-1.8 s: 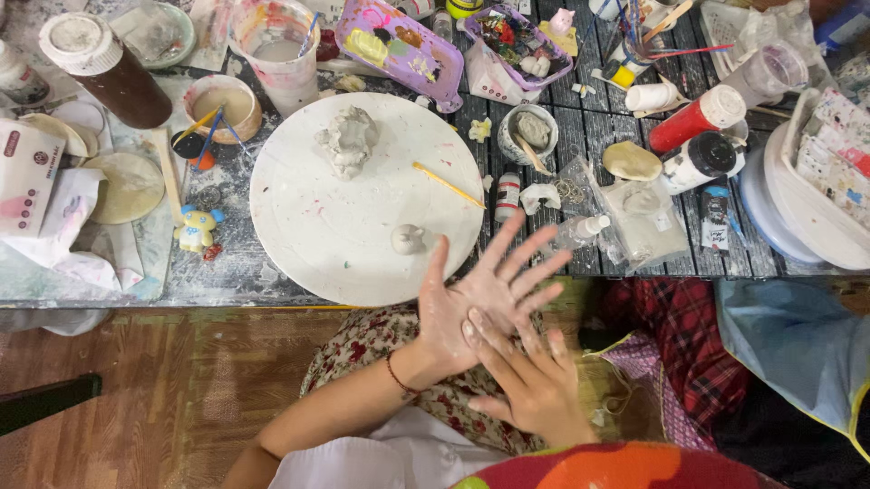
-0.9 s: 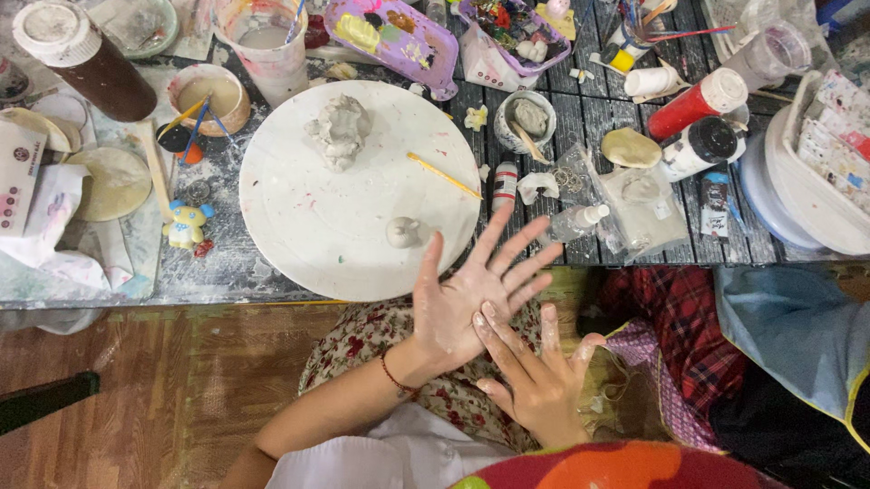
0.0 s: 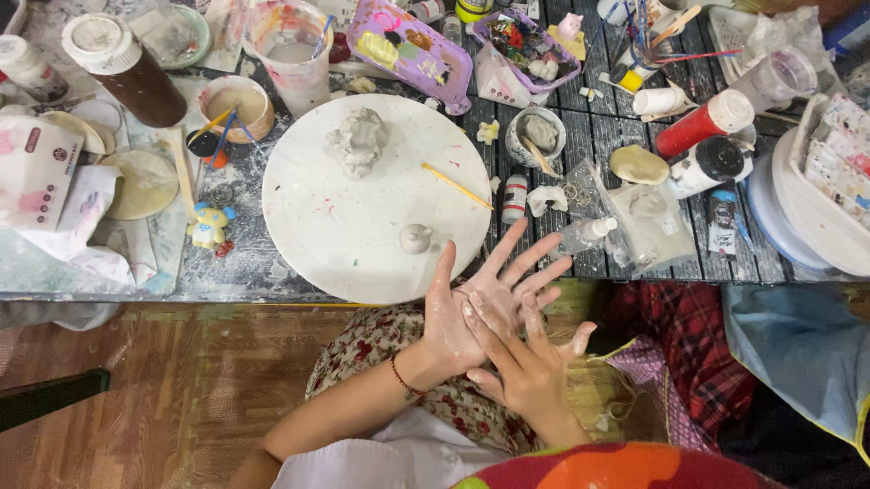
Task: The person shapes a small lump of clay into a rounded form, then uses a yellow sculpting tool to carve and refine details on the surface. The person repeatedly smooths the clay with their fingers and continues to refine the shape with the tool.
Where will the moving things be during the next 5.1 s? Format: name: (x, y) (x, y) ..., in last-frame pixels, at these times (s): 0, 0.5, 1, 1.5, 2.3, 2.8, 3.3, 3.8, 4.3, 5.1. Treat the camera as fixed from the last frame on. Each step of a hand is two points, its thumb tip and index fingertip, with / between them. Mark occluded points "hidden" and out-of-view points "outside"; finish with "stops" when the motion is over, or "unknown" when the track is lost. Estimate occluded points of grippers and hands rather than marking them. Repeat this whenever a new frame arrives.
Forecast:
thin gray clay strip: hidden hidden hidden hidden hidden hidden hidden hidden (483, 329) (514, 309)
left hand: (446, 233)/(530, 214) (422, 231)/(505, 206) (426, 232)/(508, 207) (434, 227)/(519, 208) (439, 235)/(524, 211) (433, 231)/(517, 206) (422, 221)/(507, 192) (440, 223)/(523, 201) (441, 224)/(523, 205) (513, 331)/(523, 301)
right hand: (467, 368)/(477, 315) (473, 401)/(474, 334) (475, 406)/(493, 339) (454, 396)/(480, 325) (445, 403)/(472, 336) (453, 404)/(471, 341) (462, 392)/(486, 330) (476, 380)/(489, 318) (506, 329)/(499, 309) (527, 317)/(537, 300)

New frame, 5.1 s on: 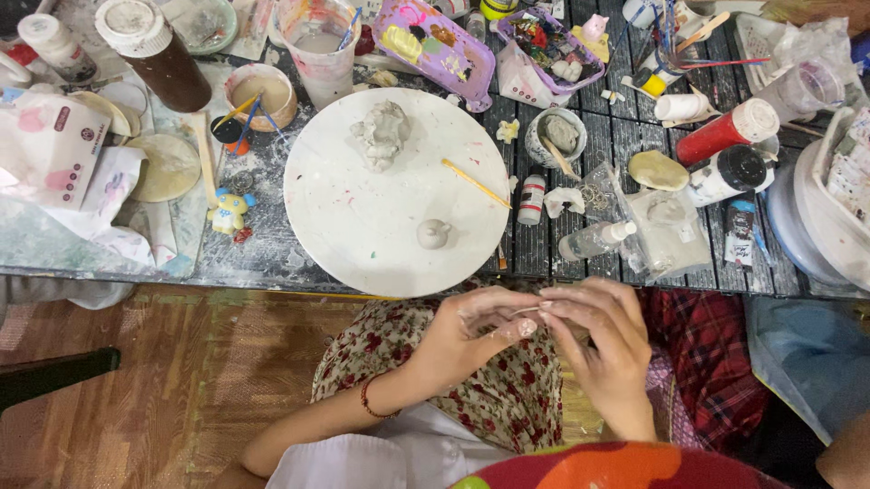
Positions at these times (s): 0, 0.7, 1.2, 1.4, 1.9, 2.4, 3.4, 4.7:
yellow sculpting tool: (476, 185) (476, 185) (474, 181) (481, 187) (521, 286) (450, 298) (441, 302) (475, 219)
thin gray clay strip: (526, 310) (499, 296) (416, 254) (413, 252) (403, 261) (396, 267) (399, 272) hidden
left hand: (524, 332)/(535, 302) (485, 307)/(488, 288) (407, 266)/(408, 253) (401, 266)/(403, 255) (390, 284)/(377, 239) (393, 287)/(376, 235) (399, 288)/(387, 242) (407, 297)/(408, 271)
right hand: (538, 319)/(550, 302) (510, 302)/(522, 292) (484, 199)/(492, 185) (489, 195)/(497, 189) (510, 276)/(517, 277) (445, 294)/(460, 292) (436, 296)/(445, 293) (487, 251)/(497, 232)

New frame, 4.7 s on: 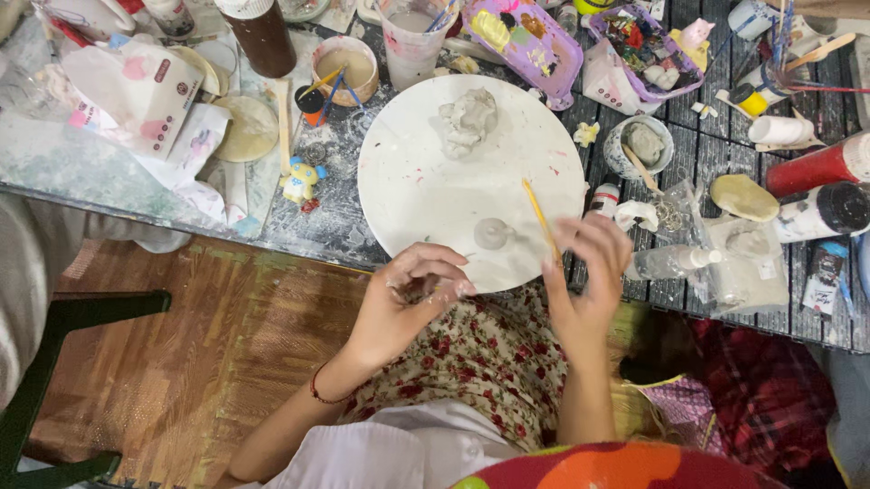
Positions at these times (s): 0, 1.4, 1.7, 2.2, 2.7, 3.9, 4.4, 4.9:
thin gray clay strip: hidden (540, 313) hidden hidden hidden hidden hidden (537, 361)
left hand: (456, 291)/(461, 265) (521, 234)/(613, 231) (522, 235)/(613, 226) (534, 251)/(618, 238) (529, 251)/(616, 240) (534, 261)/(618, 260) (532, 262)/(613, 266) (518, 260)/(605, 250)
right hand: (543, 257)/(558, 239) (521, 350)/(544, 316) (522, 377)/(548, 336) (513, 397)/(547, 343) (516, 390)/(540, 341) (527, 389)/(543, 348) (571, 364)/(563, 336) (533, 359)/(560, 354)

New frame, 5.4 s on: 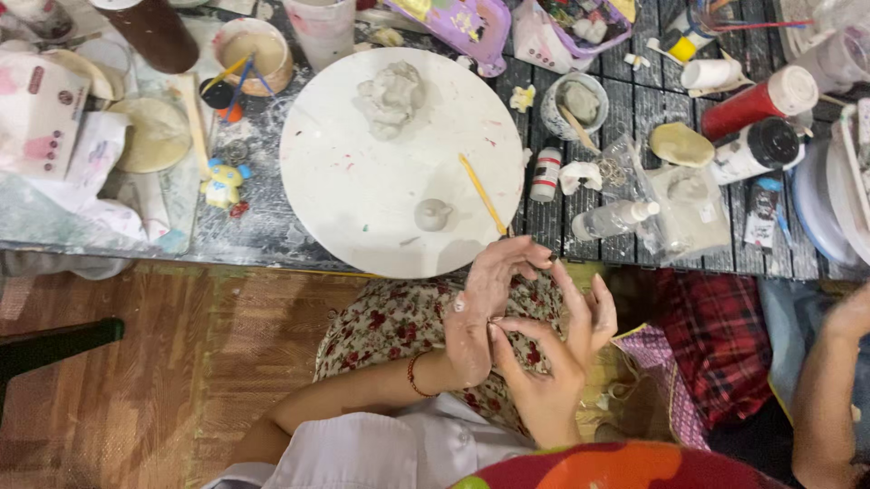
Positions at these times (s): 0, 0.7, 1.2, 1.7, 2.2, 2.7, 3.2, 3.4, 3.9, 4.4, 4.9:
small clear spray bottle: (613, 219) (613, 219) (613, 219) (613, 219) (613, 219) (552, 269) (478, 287) (486, 289) (515, 280) (577, 242) (610, 212)
thin gray clay strip: (491, 322) (467, 274) (448, 238) (446, 239) (433, 228) hidden hidden hidden hidden (437, 218) (434, 217)
left hand: (461, 293)/(524, 241) (431, 253)/(428, 217) (434, 254)/(437, 231) (434, 254)/(436, 233) (426, 236)/(425, 223) (434, 235)/(434, 224) (433, 237)/(431, 226) (429, 238)/(430, 227) (431, 234)/(430, 223) (432, 223)/(429, 216) (426, 223)/(423, 216)
right hand: (497, 332)/(504, 328) (462, 246)/(473, 239) (455, 247)/(462, 235) (453, 248)/(461, 238) (591, 211)/(669, 209) (558, 267)/(614, 209) (462, 289)/(479, 254) (463, 289)/(486, 262) (492, 275)/(523, 250) (558, 234)/(611, 208) (597, 201)/(665, 196)

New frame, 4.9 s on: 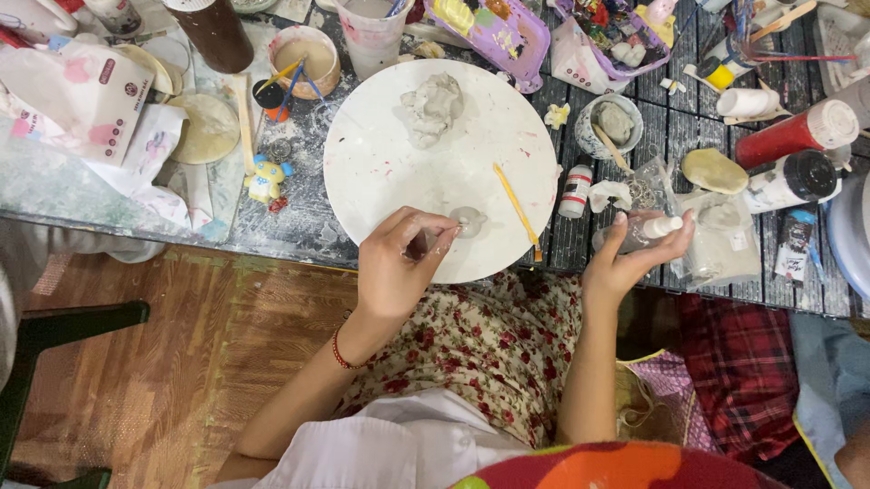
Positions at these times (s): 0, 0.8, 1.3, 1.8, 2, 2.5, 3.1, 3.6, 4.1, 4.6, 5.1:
left hand: (453, 231)/(450, 224) (453, 232)/(451, 223) (454, 233)/(452, 218) (457, 232)/(457, 213) (456, 233)/(456, 210) (452, 230)/(452, 207) (449, 249)/(433, 206) (455, 246)/(438, 200) (456, 241)/(443, 200) (445, 247)/(442, 200) (445, 244)/(461, 196)
right hand: (623, 222)/(693, 222) (486, 252)/(499, 239) (474, 231)/(477, 218) (493, 247)/(496, 234) (485, 258)/(485, 242) (480, 244)/(478, 231) (483, 248)/(483, 235) (481, 245)/(479, 231) (481, 245)/(479, 231) (481, 247)/(504, 218) (470, 244)/(493, 211)

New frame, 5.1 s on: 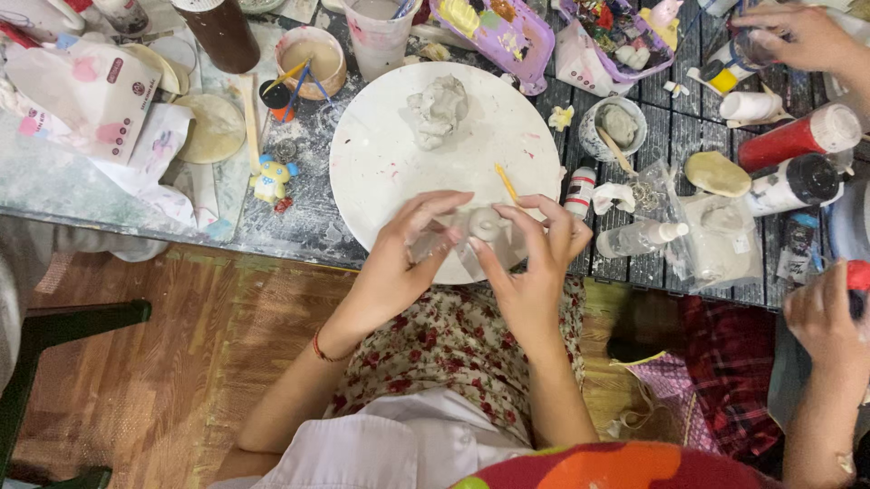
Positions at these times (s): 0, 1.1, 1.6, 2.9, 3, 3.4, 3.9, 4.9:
small rounded gray clay figure: (484, 223) (500, 219) (502, 222) (515, 276) (514, 276) (514, 281) (515, 284) (512, 287)
yellow sculpting tool: (511, 190) (519, 190) (571, 231) (650, 322) (669, 288) (610, 290) (596, 279) (593, 278)
left hand: (449, 244)/(466, 197) (477, 227)/(496, 194) (489, 242)/(506, 203) (499, 297)/(526, 256) (500, 299)/(523, 261) (502, 300)/(526, 266) (498, 302)/(525, 270) (496, 308)/(518, 277)
right hand: (474, 245)/(497, 212) (522, 208)/(533, 199) (578, 241)/(578, 236) (627, 302)/(615, 277) (626, 291)/(597, 283) (572, 286)/(584, 281) (561, 281)/(559, 276) (556, 282)/(555, 277)

